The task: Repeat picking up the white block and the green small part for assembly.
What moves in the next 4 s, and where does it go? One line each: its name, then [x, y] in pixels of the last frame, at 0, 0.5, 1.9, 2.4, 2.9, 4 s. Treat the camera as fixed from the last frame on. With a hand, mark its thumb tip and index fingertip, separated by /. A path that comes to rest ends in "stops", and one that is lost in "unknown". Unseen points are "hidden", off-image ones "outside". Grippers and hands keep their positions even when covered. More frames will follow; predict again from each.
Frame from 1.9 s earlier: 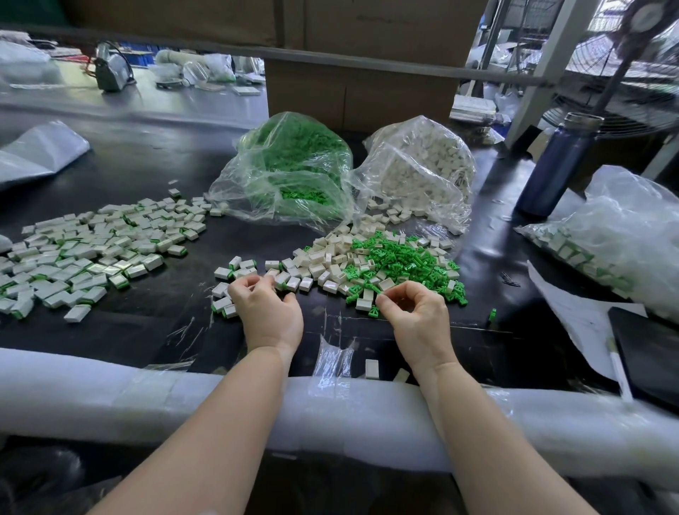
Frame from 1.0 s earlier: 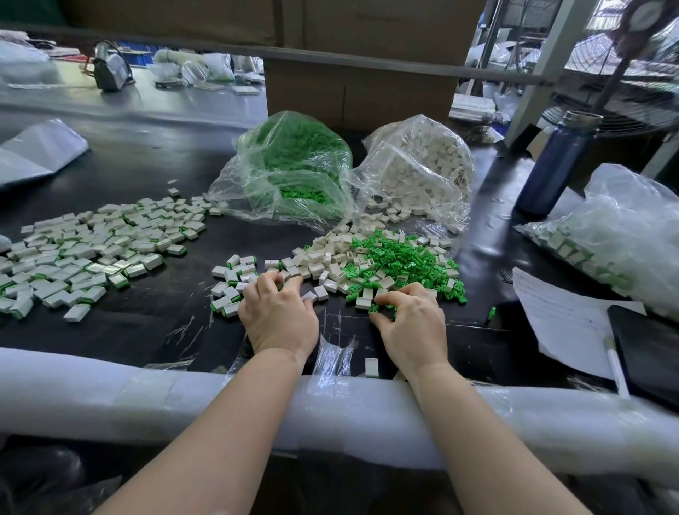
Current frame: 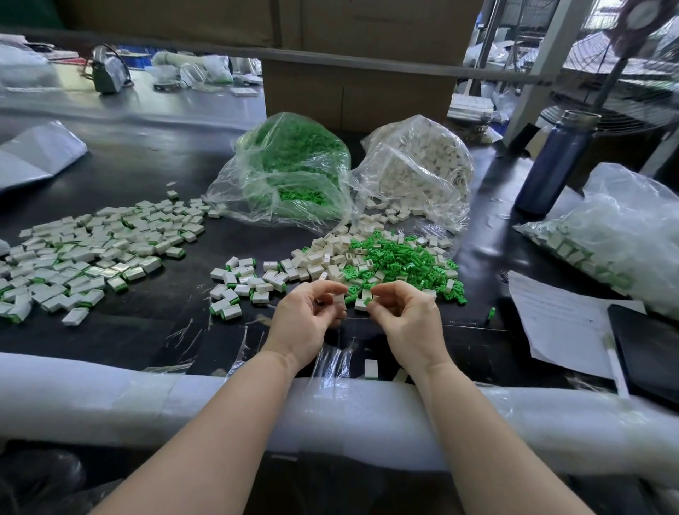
white plastic block: [338, 302] [348, 305] [351, 309] stops
small green part: [373, 297] [359, 303] hidden [357, 303] [358, 312] [354, 310]
left hand: [340, 304]/[350, 291] [352, 302]/[349, 298] [354, 310]/[363, 300] [350, 300]/[356, 305] [352, 310]/[357, 311] [352, 312]/[359, 307]
right hand: [365, 302]/[366, 294] [358, 305]/[360, 300] [356, 310]/[357, 306] [360, 302]/[360, 305] [357, 310]/[359, 316] [354, 308]/[357, 312]

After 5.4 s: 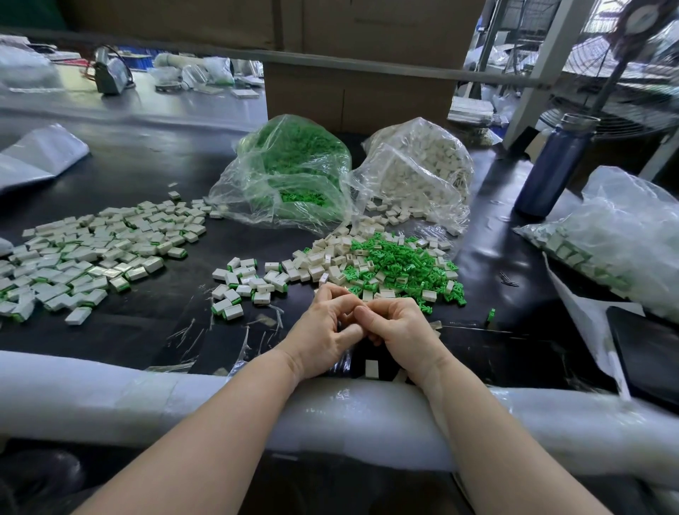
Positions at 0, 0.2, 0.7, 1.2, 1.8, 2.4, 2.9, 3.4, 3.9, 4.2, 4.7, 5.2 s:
white plastic block: hidden hidden hidden hidden hidden hidden hidden [355, 306] [356, 312] [320, 286] hidden hidden
left hand: [362, 324]/[372, 318] [364, 325]/[373, 320] [361, 326]/[373, 320] [359, 325]/[371, 321] [361, 327]/[370, 324] [362, 325]/[371, 322] [364, 327]/[371, 323] [359, 307]/[360, 304] [361, 314]/[368, 306] [320, 291]/[327, 278] [294, 293]/[277, 279] [331, 298]/[331, 282]
right hand: [351, 308]/[345, 321] [352, 309]/[345, 321] [354, 309]/[349, 322] [353, 308]/[347, 323] [353, 308]/[348, 324] [353, 308]/[346, 322] [353, 311]/[346, 323] [360, 296]/[353, 299] [358, 304]/[359, 306] [369, 297]/[372, 303] [373, 296]/[377, 305] [372, 300]/[366, 290]

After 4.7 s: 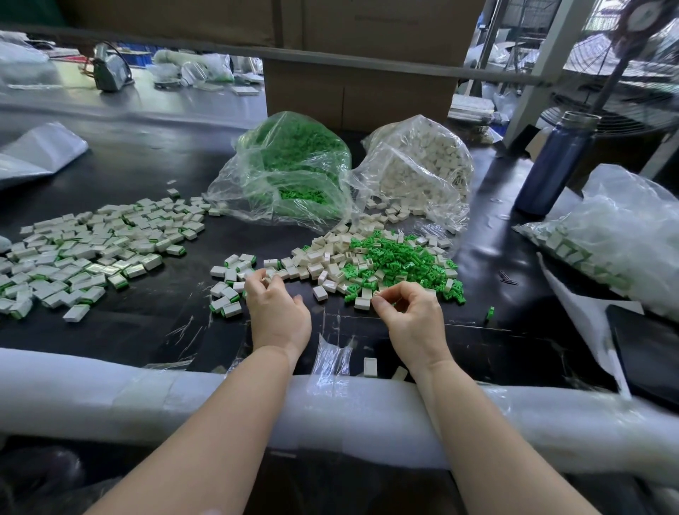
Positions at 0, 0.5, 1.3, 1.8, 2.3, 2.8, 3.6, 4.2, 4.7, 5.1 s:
white plastic block: [319, 293] [327, 301] [363, 320] [360, 323] [351, 306] [351, 307] [346, 303] [349, 303] [350, 306] [353, 314]
small green part: hidden hidden [394, 306] [384, 304] [373, 302] [360, 300] [357, 301] [358, 302] [356, 306] hidden
left hand: [293, 291]/[276, 277] [330, 295]/[330, 280] [363, 313]/[359, 305] [366, 316]/[356, 311] [351, 307]/[350, 299] [357, 310]/[356, 303] [349, 300]/[352, 294] [350, 298]/[353, 296] [349, 299]/[351, 298] [353, 306]/[361, 307]
right hand: [372, 294]/[376, 303] [370, 298]/[365, 288] [380, 298]/[376, 294] [363, 306]/[352, 296] [361, 305]/[360, 302] [363, 301]/[358, 299] [360, 302]/[357, 298] [357, 301]/[359, 298] [355, 306]/[354, 305] [354, 312]/[359, 303]

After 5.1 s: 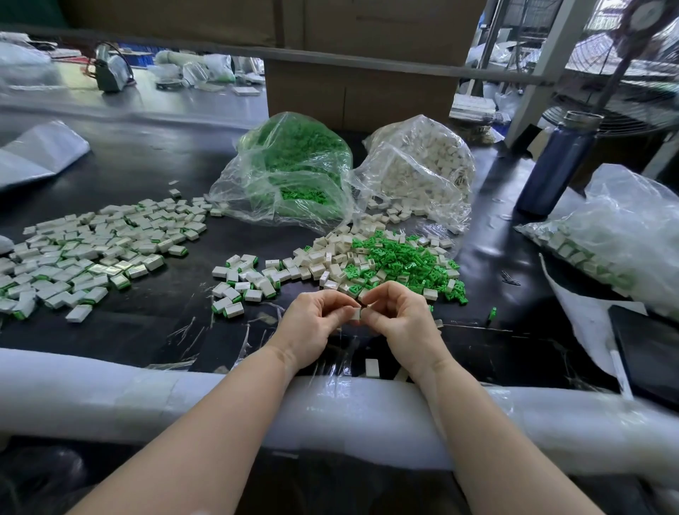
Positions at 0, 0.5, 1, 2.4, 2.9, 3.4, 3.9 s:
right hand: [356, 313]/[361, 304] [356, 324]/[368, 314] [359, 305]/[362, 304] [361, 303]/[362, 302] [356, 309]/[359, 315] [351, 310]/[358, 311] [355, 295]/[340, 309]

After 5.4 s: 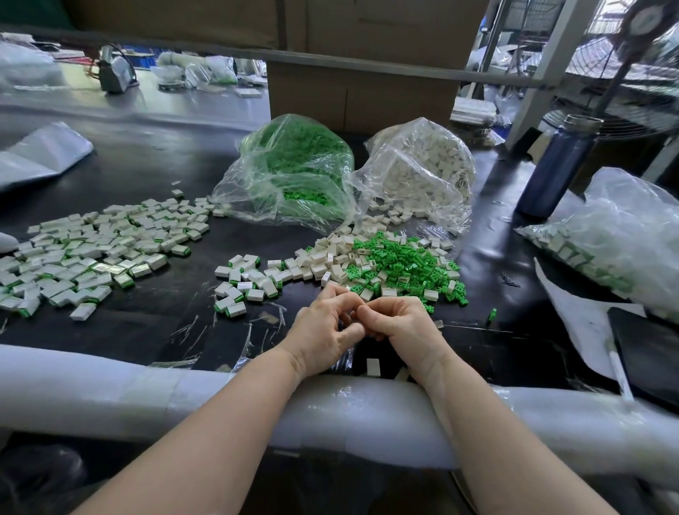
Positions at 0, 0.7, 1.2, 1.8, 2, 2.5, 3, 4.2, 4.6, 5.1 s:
white plastic block: hidden hidden [357, 313] [322, 285] hidden hidden hidden hidden hidden hidden
small green part: hidden hidden [359, 310] [325, 284] [297, 281] hidden hidden hidden hidden hidden
white plastic block: hidden hidden hidden [327, 299] [327, 299] [327, 299] [338, 305] [351, 306] [350, 309] [355, 317]
small green part: hidden hidden hidden hidden hidden [391, 307] [393, 307] [363, 303] [361, 308] hidden
left hand: [364, 327]/[374, 321] [364, 324]/[373, 319] [360, 314]/[361, 311] [325, 287]/[326, 277] [288, 280]/[290, 267] [305, 292]/[299, 271] [332, 299]/[335, 288] [359, 313]/[356, 303] [359, 315]/[357, 305] [355, 313]/[360, 311]
right hand: [353, 311]/[350, 318] [355, 306]/[351, 318] [359, 303]/[361, 307] [381, 291]/[381, 294] [394, 287]/[397, 292] [413, 302]/[411, 298] [395, 304]/[398, 306] [362, 306]/[364, 301] [357, 311]/[360, 308] [358, 316]/[361, 309]

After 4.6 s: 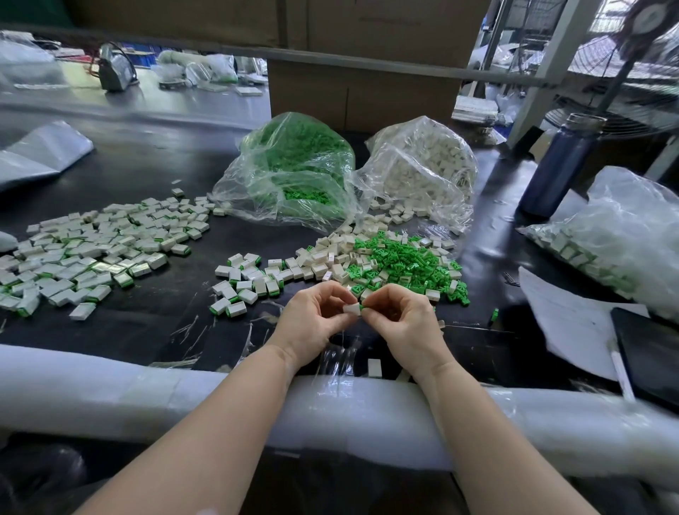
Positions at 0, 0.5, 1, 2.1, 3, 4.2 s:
left hand: [360, 315]/[358, 305] [356, 313]/[361, 311] [358, 313]/[366, 312] [359, 313]/[361, 321] [360, 313]/[367, 305] [365, 328]/[375, 319]
right hand: [358, 311]/[361, 308] [359, 316]/[362, 309] [356, 318]/[363, 310] [357, 312]/[361, 318] [357, 294]/[346, 309] [357, 309]/[356, 326]

